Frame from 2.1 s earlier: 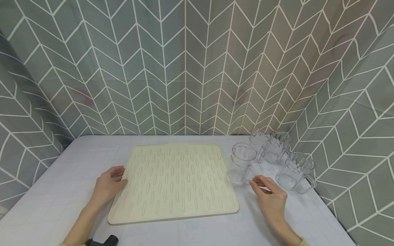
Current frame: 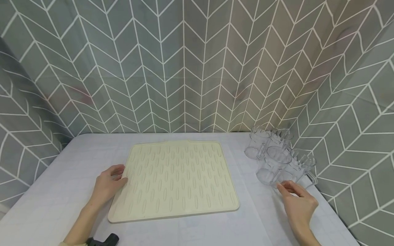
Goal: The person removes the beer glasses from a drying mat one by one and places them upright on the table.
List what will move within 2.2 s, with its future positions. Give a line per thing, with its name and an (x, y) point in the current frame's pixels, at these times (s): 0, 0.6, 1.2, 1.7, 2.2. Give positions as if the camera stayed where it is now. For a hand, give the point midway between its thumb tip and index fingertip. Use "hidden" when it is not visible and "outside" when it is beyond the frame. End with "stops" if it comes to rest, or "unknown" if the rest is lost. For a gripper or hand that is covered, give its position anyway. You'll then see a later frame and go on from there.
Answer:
right hand: (281, 185) (284, 184) (284, 183) (295, 181) (273, 184)

